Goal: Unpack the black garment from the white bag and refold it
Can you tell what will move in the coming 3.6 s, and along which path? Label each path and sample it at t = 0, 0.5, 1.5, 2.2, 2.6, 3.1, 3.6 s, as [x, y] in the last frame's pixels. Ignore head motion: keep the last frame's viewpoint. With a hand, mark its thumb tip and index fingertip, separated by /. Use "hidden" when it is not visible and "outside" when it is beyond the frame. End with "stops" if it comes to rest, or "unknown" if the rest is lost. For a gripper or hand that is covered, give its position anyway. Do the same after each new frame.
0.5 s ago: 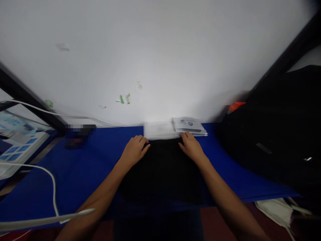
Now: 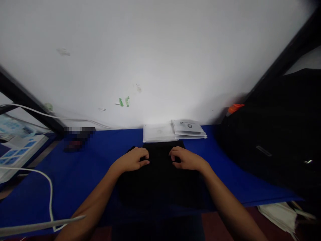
frosted white ROCKBROS zip bag: [188, 127] [188, 127] [165, 168] [165, 194] [163, 191] [150, 163] [160, 175]
left hand: [150, 163]/[147, 162] [151, 163]/[153, 163] [148, 141]/[149, 150] [161, 161]/[158, 167] [160, 157]/[154, 164] [140, 139]/[139, 144] [152, 148]/[150, 154]
right hand: [175, 165]/[174, 163] [180, 137]/[179, 139] unknown

